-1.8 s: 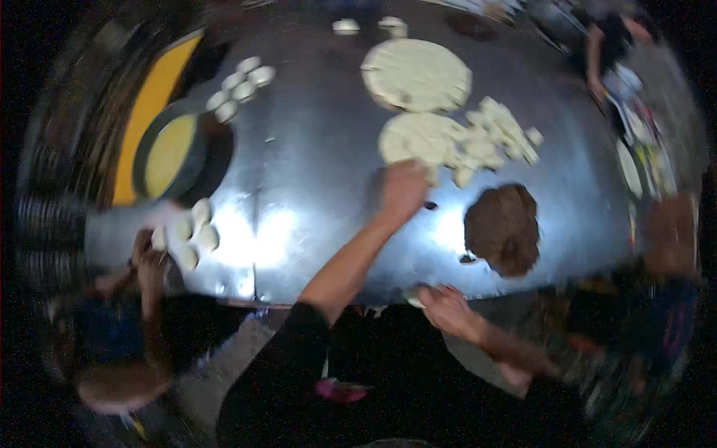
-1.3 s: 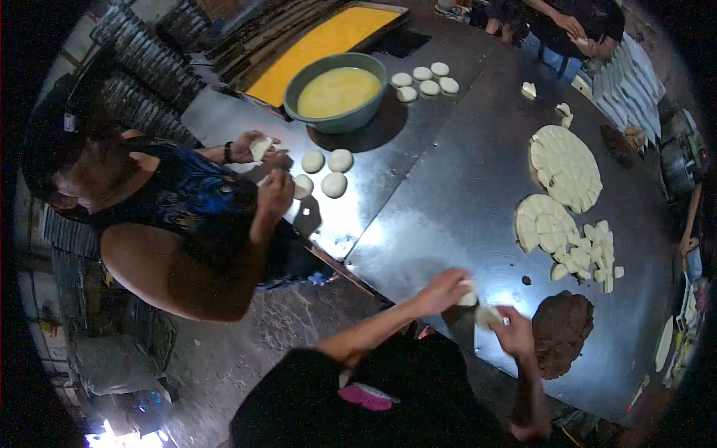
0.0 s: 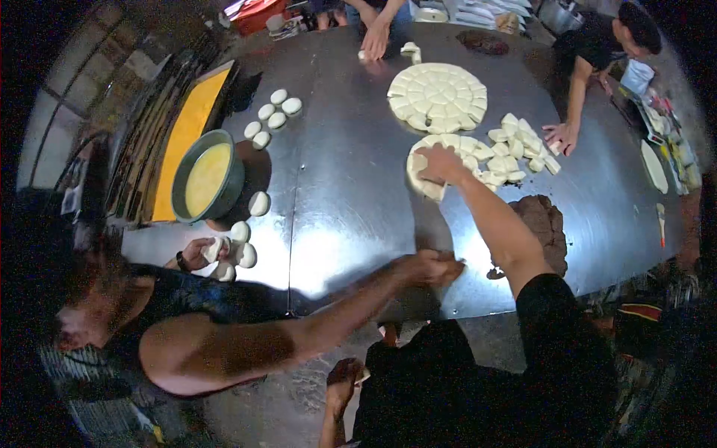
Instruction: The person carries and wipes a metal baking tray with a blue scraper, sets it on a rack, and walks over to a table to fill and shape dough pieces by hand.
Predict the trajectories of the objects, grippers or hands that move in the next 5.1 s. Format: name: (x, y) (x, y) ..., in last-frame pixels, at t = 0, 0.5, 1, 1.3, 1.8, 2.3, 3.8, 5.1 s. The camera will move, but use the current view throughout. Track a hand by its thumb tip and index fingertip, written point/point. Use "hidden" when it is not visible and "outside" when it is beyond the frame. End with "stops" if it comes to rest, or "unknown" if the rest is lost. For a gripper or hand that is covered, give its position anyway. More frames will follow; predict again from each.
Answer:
white dough piece: (361, 375) (359, 366) (353, 359) (362, 351) (378, 334) (335, 353) (322, 309) (457, 278)
clump of cut dough pieces: (429, 168) (352, 200) (319, 207) stops
small chunk of brown filling: hidden hidden hidden hidden (554, 270) (394, 246) (283, 264) (283, 264)
left hand: (357, 362)/(357, 359) (352, 364)/(350, 353) (348, 354)/(349, 347) (361, 344)/(362, 338) (379, 328)/(382, 321) (330, 348)/(333, 343) (314, 305)/(319, 292) (458, 270)/(460, 269)
right hand: (424, 174)/(421, 150) (347, 196)/(342, 179) (468, 234)/(474, 207) (523, 285)/(558, 254) (547, 278)/(557, 270) (394, 265)/(394, 248) (318, 312)/(318, 298) (524, 279)/(527, 273)

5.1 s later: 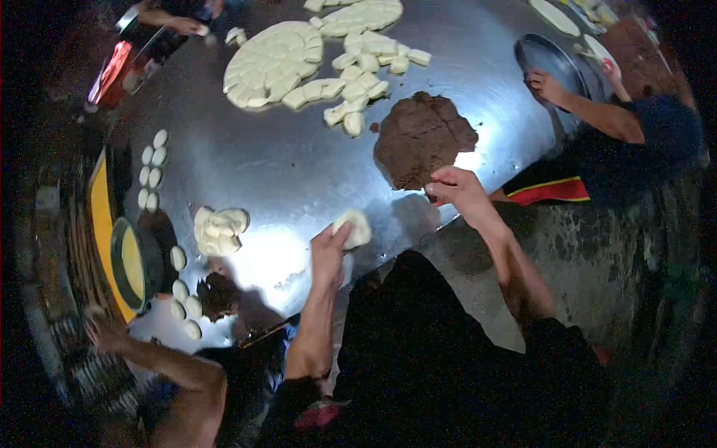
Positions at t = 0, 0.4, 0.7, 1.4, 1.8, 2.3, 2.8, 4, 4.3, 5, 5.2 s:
white dough piece: (353, 230) (354, 189) (329, 201) (289, 250) (293, 227) (319, 200) hidden hidden (356, 262) (193, 256) (193, 256)
white dough piece: hidden hidden hidden hidden (236, 198) (236, 198) (236, 198) (236, 198) (241, 195) (244, 332) (212, 324)
pinch of brown filling: (432, 193) (357, 185) (327, 201) hidden hidden hidden hidden hidden hidden hidden hidden
left hand: (347, 223)/(353, 219) (340, 187)/(351, 180) (320, 202)/(325, 192) (290, 276)/(275, 245) (255, 216)/(288, 219) (291, 184)/(322, 182) (260, 258)/(290, 246) (246, 242)/(242, 236) (243, 204)/(234, 206) (238, 334)/(239, 327) (202, 322)/(216, 315)
right hand: (431, 192)/(432, 184) (369, 187)/(366, 169) (341, 206)/(332, 186) (295, 280)/(281, 271) (286, 236)/(283, 223) (324, 190)/(322, 180) (290, 278)/(283, 274) (320, 261)/(300, 238) (357, 265)/(341, 249) (219, 314)/(220, 306) (211, 325)/(212, 315)

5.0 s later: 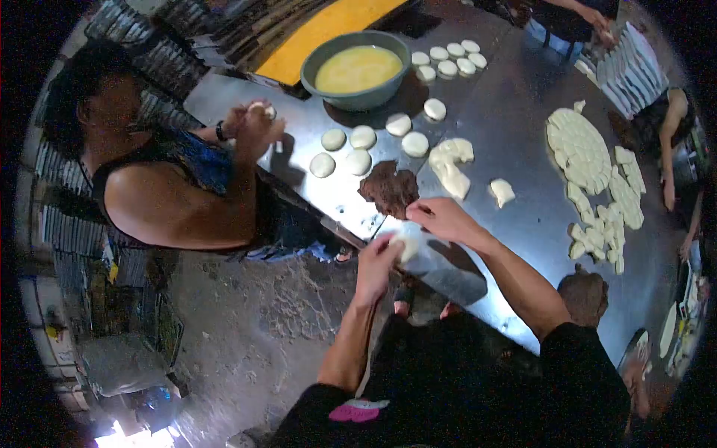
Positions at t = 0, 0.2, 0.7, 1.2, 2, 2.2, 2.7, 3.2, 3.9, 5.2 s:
white dough piece: (403, 246) (437, 224) (538, 281) (536, 283) (529, 259) (523, 257) (540, 273) (559, 265) (509, 311) (486, 195)
white dough piece: (501, 193) (501, 193) (501, 193) (501, 193) (501, 193) (501, 193) (501, 193) (501, 193) (501, 193) (382, 283)
left hand: (400, 242)/(400, 238) (431, 210)/(440, 221) (527, 278)/(531, 276) (541, 285)/(540, 275) (535, 253)/(537, 249) (529, 261)/(531, 249) (548, 264)/(552, 258) (566, 242)/(566, 259) (444, 262)/(445, 257) (388, 284)/(387, 276)
right hand: (413, 213)/(415, 207) (450, 229)/(450, 222) (519, 305)/(529, 299) (585, 307)/(591, 302) (547, 276)/(564, 254) (540, 260)/(540, 250) (556, 283)/(566, 269) (576, 274)/(581, 264) (511, 318)/(513, 309) (497, 200)/(498, 185)

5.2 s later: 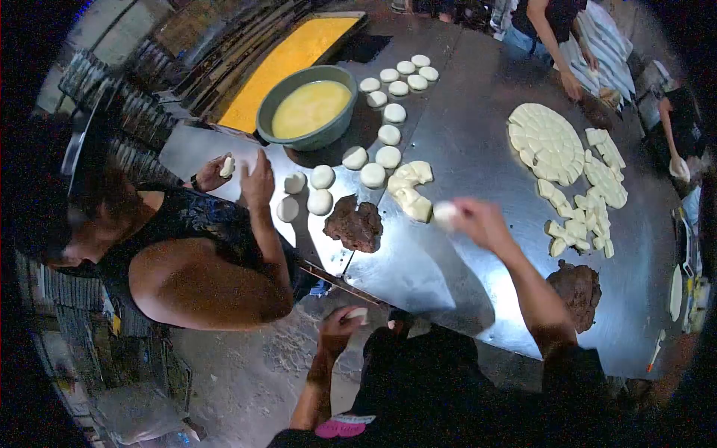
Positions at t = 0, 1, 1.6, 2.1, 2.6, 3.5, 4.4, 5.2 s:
white dough piece: (446, 215) (414, 143) stops
white dough piece: (356, 316) (519, 284) (505, 277) (530, 271) (489, 278) (530, 269) (478, 326) (476, 328)
left hand: (361, 317)/(360, 309) (500, 274)/(503, 279) (507, 280)/(505, 272) (522, 263)/(525, 264) (488, 279)/(491, 263) (515, 239)/(526, 260) (366, 290)/(371, 285) (430, 245)/(427, 246)
right hand: (455, 220)/(455, 204) (523, 301)/(525, 298) (587, 279)/(585, 272) (541, 283)/(543, 268) (501, 295)/(502, 284) (533, 275)/(536, 263) (476, 303)/(483, 286) (479, 332)/(484, 315)

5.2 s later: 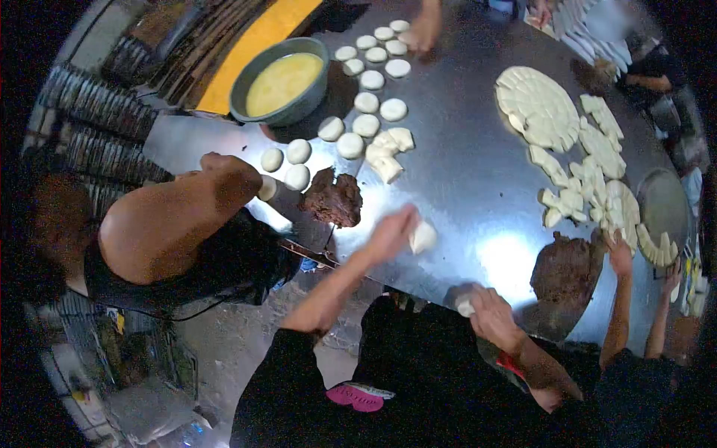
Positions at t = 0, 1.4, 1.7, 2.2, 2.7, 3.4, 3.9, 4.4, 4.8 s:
white dough piece: (465, 305) (324, 154) stops
white dough piece: (422, 236) (484, 259) (470, 265) (489, 252) (464, 243) (446, 264) (474, 250) (472, 274) (480, 305)
pinch of brown filling: hidden hidden hidden (585, 266) (471, 247) hidden hidden hidden hidden
left hand: (412, 217)/(410, 218) (462, 257)/(469, 264) (476, 270)/(478, 268) (497, 250)/(496, 248) (465, 239)/(475, 241) (441, 274)/(451, 247) (473, 220)/(486, 241) (475, 249)/(482, 261) (419, 336)/(425, 328)
right hand: (468, 309)/(473, 291) (494, 276)/(493, 282) (536, 283)/(548, 269) (581, 266)/(580, 259) (481, 261)/(484, 241) (460, 291)/(461, 276) (488, 271)/(494, 263) (483, 303)/(484, 291) (485, 311)/(485, 301)

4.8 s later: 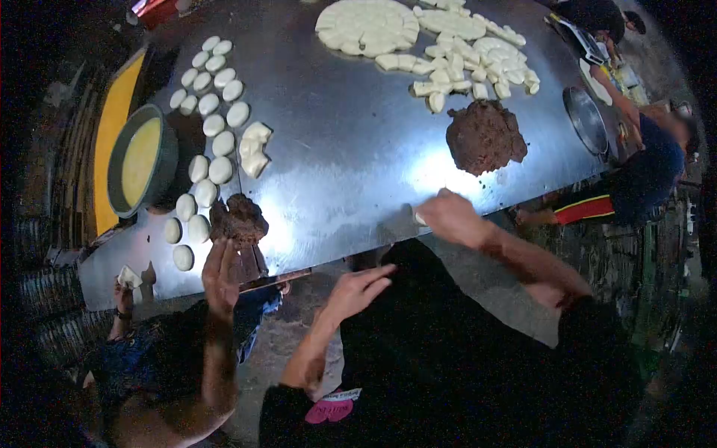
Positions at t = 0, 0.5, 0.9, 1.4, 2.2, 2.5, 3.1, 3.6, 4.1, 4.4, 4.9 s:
white dough piece: (421, 216) (404, 204) (391, 195) (374, 183) (272, 176) stops
white dough piece: (436, 101) (436, 101) (381, 143) (296, 219) (338, 218) (354, 180) (408, 187) (418, 173) (384, 177) (375, 177) (404, 149)
pinch of brown filling: hidden hidden hidden hidden hidden hidden hidden (476, 173) (388, 174) (376, 180) hidden
left hand: (386, 282)/(387, 271) (324, 237)/(324, 226) (443, 104)/(428, 103) (303, 227)/(290, 211) (331, 219)/(328, 203) (333, 173)/(344, 178) (408, 178)/(410, 178) (418, 165)/(419, 164) (378, 168)/(384, 161) (378, 177)/(375, 160) (387, 133)/(401, 133)
right hand: (428, 217)/(422, 209) (391, 203)/(384, 174) (413, 214)/(410, 194) (377, 182)/(369, 168) (386, 168)/(384, 146) (349, 179)/(352, 179) (464, 187)/(469, 170) (474, 178)/(474, 173) (410, 171)/(400, 146) (395, 176)/(390, 163) (420, 146)/(420, 130)

